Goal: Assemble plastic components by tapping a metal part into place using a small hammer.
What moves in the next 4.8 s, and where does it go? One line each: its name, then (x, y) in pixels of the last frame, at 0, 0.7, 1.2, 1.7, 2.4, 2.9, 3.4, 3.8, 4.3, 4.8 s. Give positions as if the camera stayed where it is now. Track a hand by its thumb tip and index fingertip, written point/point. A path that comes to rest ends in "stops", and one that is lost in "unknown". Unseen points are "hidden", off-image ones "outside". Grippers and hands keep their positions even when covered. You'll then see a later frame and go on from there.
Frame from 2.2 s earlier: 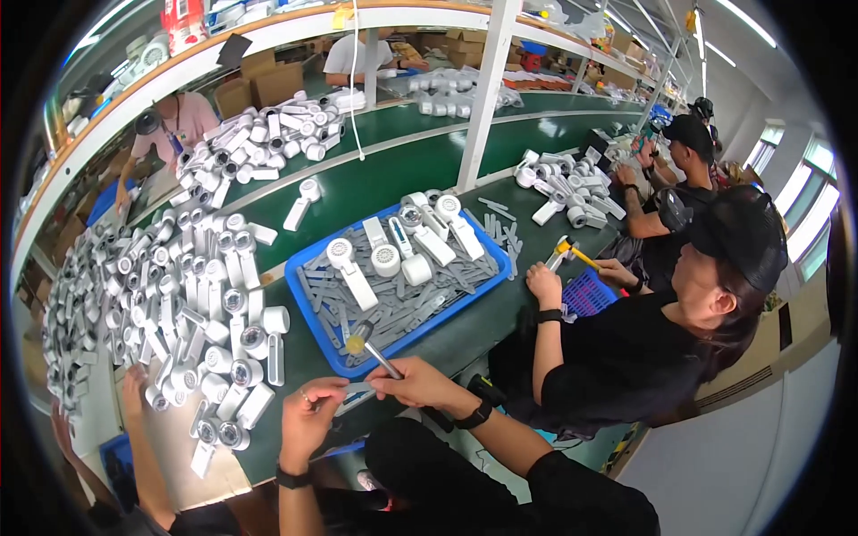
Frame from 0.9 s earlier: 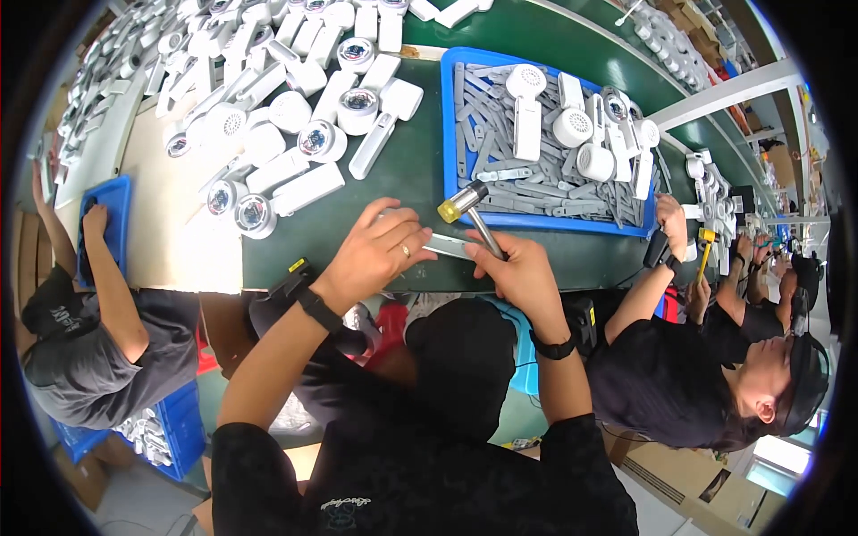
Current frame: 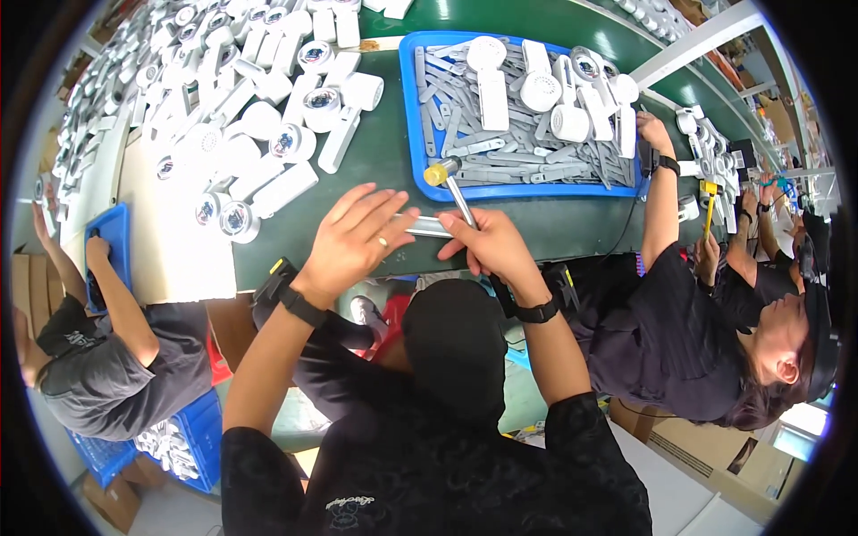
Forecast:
small hammer with yellow and black head: (459, 200) (501, 243) (495, 236) (505, 220) (400, 183) (396, 190) (375, 212) (377, 213) (473, 232) (462, 236)
white handheld fan: (413, 224) (409, 222) (413, 222) (378, 195) (355, 200) (358, 202) (360, 205) (359, 200) (287, 107) (228, 52)
gray cover strip: (428, 226) (434, 226) (439, 227) (403, 221) (353, 214) (353, 223) (353, 231) (352, 229) (275, 136) hidden
left hand: (405, 232)/(408, 207) (417, 237)/(428, 223) (418, 237)/(430, 223) (373, 233)/(374, 230) (356, 243)/(350, 218) unknown
right hand: (444, 219)/(439, 225) (509, 270)/(511, 234) (502, 271)/(499, 237) (515, 254)/(513, 221) (432, 215)/(411, 178) (441, 214)/(412, 186) (417, 229)/(383, 198) (421, 228)/(390, 204) (480, 257)/(474, 251) (465, 255)/(460, 250)

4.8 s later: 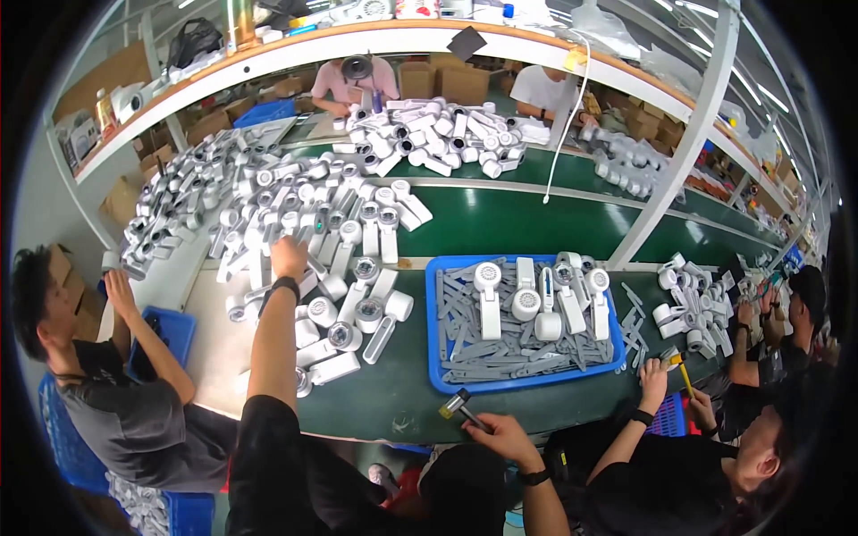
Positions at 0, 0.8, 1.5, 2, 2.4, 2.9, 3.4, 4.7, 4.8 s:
small hammer with yellow and black head: (469, 415) (477, 411) (469, 406) (475, 407) (476, 407) (479, 409) (480, 412) (493, 380) (492, 385)
white handheld fan: (303, 232) (317, 256) (301, 266) (314, 267) (316, 270) (227, 270) (256, 261) hidden hidden
white handheld fan: (489, 297) (489, 297) (489, 297) (489, 297) (489, 297) (489, 297) (489, 297) (420, 382) (419, 386)
left hand: (306, 242)/(295, 244) (310, 271)/(324, 276) (305, 281)/(310, 280) (313, 280)/(320, 283) (310, 281)/(322, 286) (230, 281)/(233, 282) (244, 263)/(232, 261) (406, 383)/(389, 351) (408, 387)/(392, 355)
right hand: (470, 429)/(467, 426) (476, 425)/(475, 422) (470, 423)/(467, 420) (472, 423)/(469, 420) (471, 423)/(468, 421) (474, 424)/(470, 420) (471, 424)/(467, 420) (463, 401)/(461, 384) (463, 404)/(462, 388)

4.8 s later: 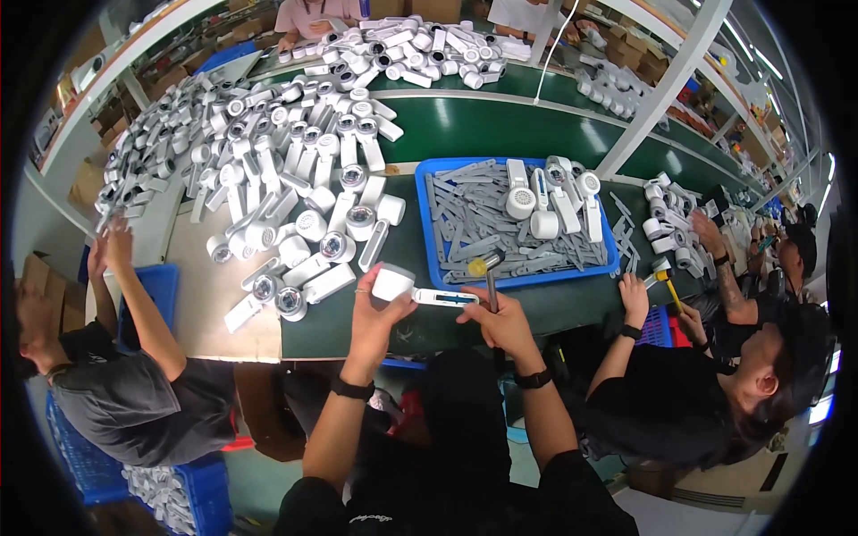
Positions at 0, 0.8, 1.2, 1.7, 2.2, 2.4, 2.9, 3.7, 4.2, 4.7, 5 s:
small hammer with yellow and black head: (491, 287) (529, 288) (509, 299) (512, 289) (517, 285) (518, 272) (516, 267) (503, 305) (476, 306) stops
white handheld fan: (418, 292) (430, 315) (430, 315) (430, 315) (430, 315) (430, 315) (430, 315) (424, 309) (421, 311) (429, 312) (425, 320)
gray cover strip: hidden hidden hidden hidden (413, 199) (419, 233) (471, 275) (459, 312) (439, 314) (448, 314) (443, 320)
left hand: (406, 295)/(385, 264) (410, 253)/(395, 240) (426, 189)/(415, 182) (415, 179)/(407, 183) (407, 192)/(408, 193) (408, 226)/(410, 225) (419, 303)/(413, 280) (412, 301)/(390, 290) (427, 320)/(422, 298) (429, 323)/(427, 305) (426, 330)/(425, 312)
right hand: (464, 308)/(459, 292) (506, 298)/(495, 292) (491, 305)/(478, 302) (493, 300)/(479, 295) (498, 294)/(486, 290) (498, 285)/(486, 281) (493, 283)/(488, 287) (485, 315)/(479, 309) (464, 316)/(461, 312) (467, 314)/(460, 312) (463, 314)/(456, 317)

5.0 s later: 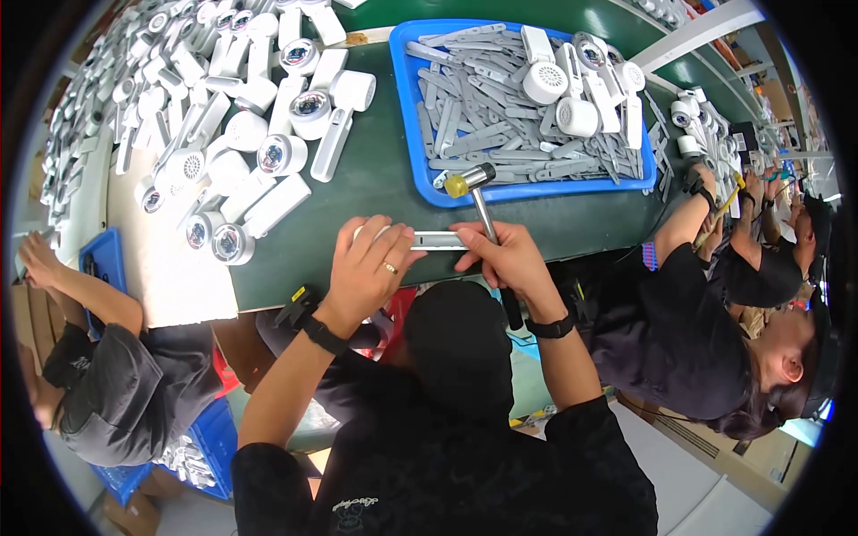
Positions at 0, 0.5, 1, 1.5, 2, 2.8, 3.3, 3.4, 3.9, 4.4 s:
small hammer with yellow and black head: (483, 212) (473, 210) (521, 233) (495, 253) (483, 248) (490, 242) (461, 197) (491, 205) (554, 198) (542, 202)
white handheld fan: (412, 240) (418, 237) (424, 239) (431, 239) (407, 236) (412, 236) (400, 250) stops
gray cover strip: (436, 240) (441, 237) (450, 238) (455, 238) (432, 233) (437, 232) hidden hidden hidden hidden
left hand: (413, 253)/(411, 233) (428, 250)/(438, 235) (429, 251)/(445, 238) (433, 249)/(448, 235) (411, 246)/(408, 223) (411, 250)/(413, 215) (374, 241)/(353, 201) (373, 222)/(348, 193) (429, 131)/(429, 110) (449, 72)/(448, 74)
right hand: (463, 231)/(452, 231) (458, 230)/(446, 230) (522, 258)/(519, 227) (510, 280)/(509, 247) (503, 281)/(498, 247) (478, 258)/(488, 229) (455, 215)/(450, 213) (474, 218)/(467, 213) (529, 214)/(515, 202) (518, 216)/(503, 206)

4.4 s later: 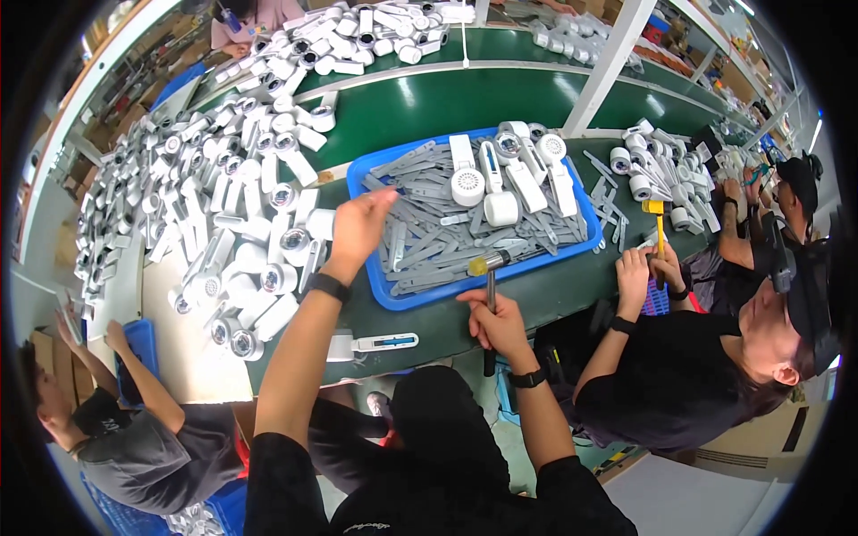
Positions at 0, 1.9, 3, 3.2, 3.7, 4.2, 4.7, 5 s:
small hammer with yellow and black head: (491, 288) (453, 286) (413, 310) (422, 311) (420, 307) (428, 310) (438, 335) (444, 332)
gray cover strip: hidden (392, 300) (388, 338) (391, 338) (390, 338) (399, 337) stops
left hand: (389, 198)/(392, 197) (362, 297)/(354, 290) (369, 352)/(366, 336) (370, 351)/(367, 335) (371, 350)/(373, 330) (385, 348)/(392, 338) stops
right hand: (471, 305)/(457, 299) (421, 307)/(417, 295) (407, 335)/(402, 326) (409, 334)/(409, 328) (404, 328)/(400, 330) (421, 331)/(420, 316) (463, 363)/(445, 336) (461, 364)/(444, 330)

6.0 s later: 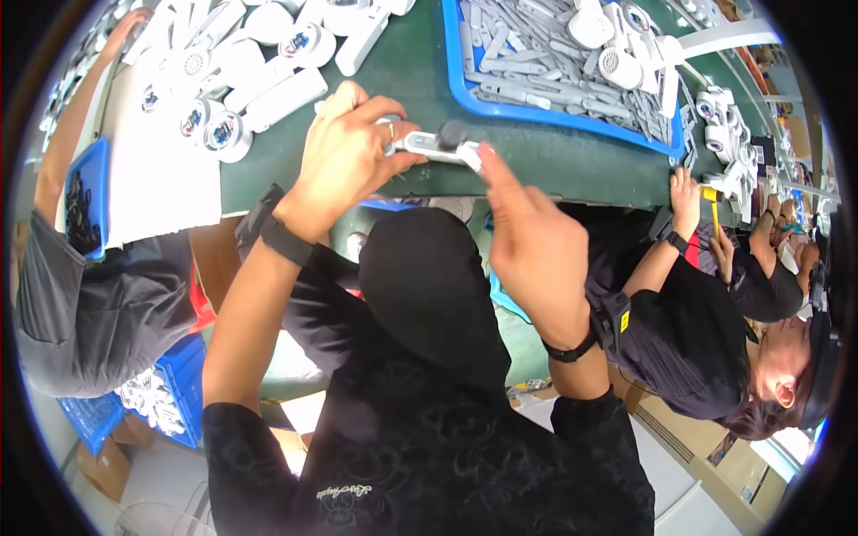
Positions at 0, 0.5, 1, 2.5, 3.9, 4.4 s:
small hammer with yellow and black head: (468, 154) (498, 164) (525, 148) (396, 127) (510, 155) (517, 158)
white handheld fan: (408, 141) (412, 140) (397, 118) (391, 112) hidden hidden
gray cover strip: (434, 147) (441, 147) (396, 153) (361, 143) hidden hidden
white handheld fan: (590, 20) (590, 20) (590, 20) (590, 20) (590, 20) outside
left hand: (411, 163)/(412, 137) (410, 158)/(413, 130) (395, 132)/(387, 79) (366, 157)/(342, 119) (574, 43)/(561, 10) outside
right hand: (497, 201)/(485, 145) (516, 206)/(508, 159) (538, 181)/(537, 138) (440, 148)/(409, 115) (498, 169)/(487, 158) (502, 169)/(490, 154)

